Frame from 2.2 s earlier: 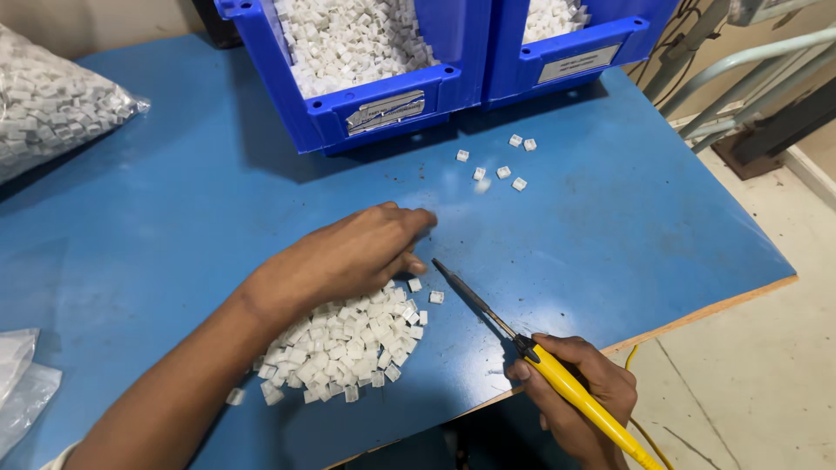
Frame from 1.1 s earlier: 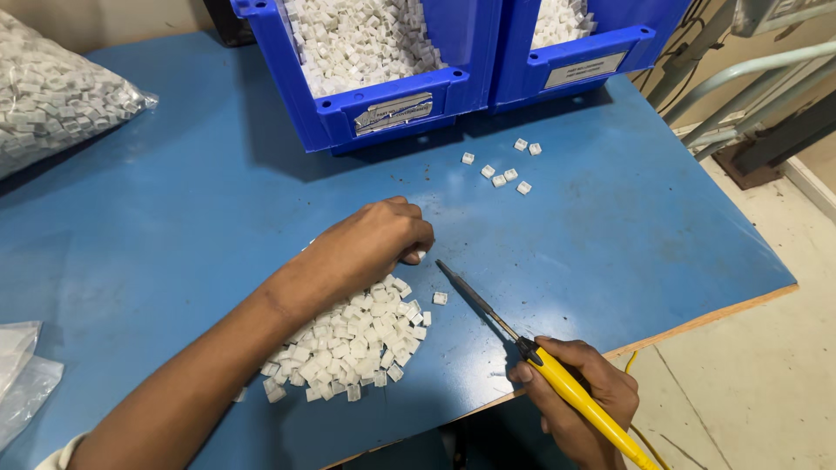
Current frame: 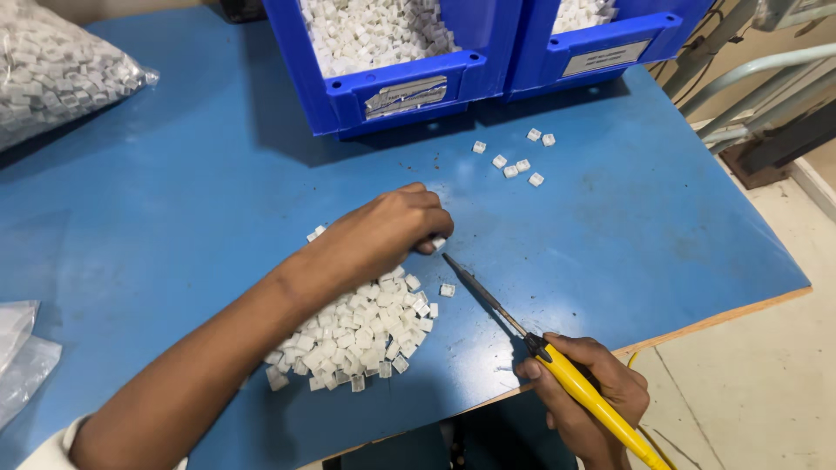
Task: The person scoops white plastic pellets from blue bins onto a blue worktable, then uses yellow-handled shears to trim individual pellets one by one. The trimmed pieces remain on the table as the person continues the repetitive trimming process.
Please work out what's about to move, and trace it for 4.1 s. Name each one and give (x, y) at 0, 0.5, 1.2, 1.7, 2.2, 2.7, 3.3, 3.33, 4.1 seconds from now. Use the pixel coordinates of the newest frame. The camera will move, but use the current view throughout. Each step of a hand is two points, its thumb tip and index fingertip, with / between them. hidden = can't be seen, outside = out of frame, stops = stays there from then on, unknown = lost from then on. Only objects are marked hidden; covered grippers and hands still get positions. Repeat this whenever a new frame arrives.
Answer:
small white plastic piece: (439, 243) (444, 243) (447, 251) (446, 241) (516, 168) stops
small white plastic piece: (447, 290) (447, 290) (447, 290) (447, 290) (434, 268) (422, 246) (439, 249) stops
left hand: (431, 242)/(440, 238) (438, 256)/(440, 241) (437, 251)/(438, 250) (435, 242)/(434, 238) (455, 300)/(425, 267) (425, 251)/(419, 248) (432, 246)/(433, 247) (433, 247)/(435, 247) (438, 245)/(443, 242)

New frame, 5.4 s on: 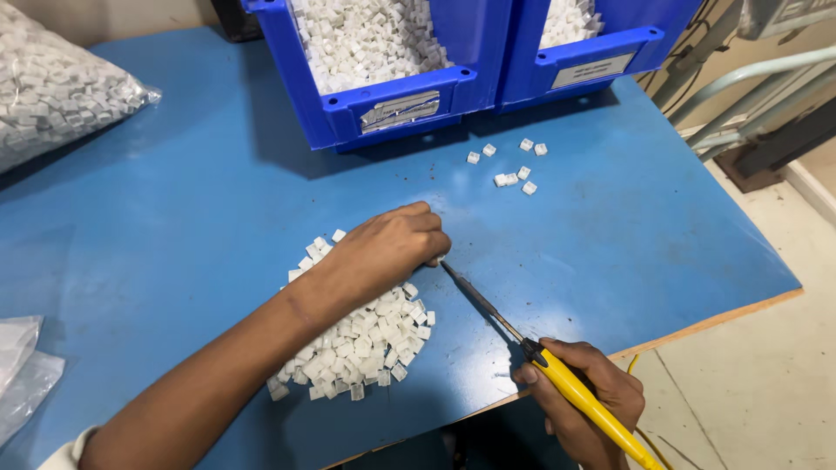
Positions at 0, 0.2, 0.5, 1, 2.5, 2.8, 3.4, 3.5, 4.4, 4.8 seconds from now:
small white plastic piece: (440, 258) (439, 259) (433, 247) (504, 169) stops
small white plastic piece: (410, 289) (410, 289) (410, 289) (413, 289) (434, 258) (439, 261) (434, 250) (433, 250) (436, 258) (438, 260)
left hand: (432, 257)/(432, 258) (431, 257)/(432, 256) (422, 248)/(424, 246) (421, 296)/(413, 287) (432, 258)/(431, 256) (436, 260)/(441, 258) (425, 251)/(434, 246) (419, 249)/(444, 238) (428, 255)/(431, 255) (432, 258)/(433, 259)

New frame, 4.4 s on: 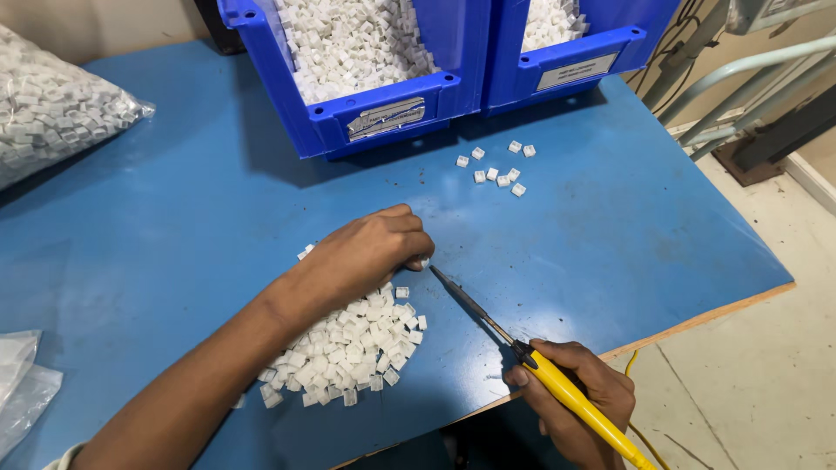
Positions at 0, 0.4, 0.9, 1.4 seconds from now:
small white plastic piece: (425, 262) (427, 265) (423, 251) (492, 190)
left hand: (416, 260)/(420, 260) (421, 263)/(422, 264) (418, 256)/(416, 250) (411, 287)/(425, 215)

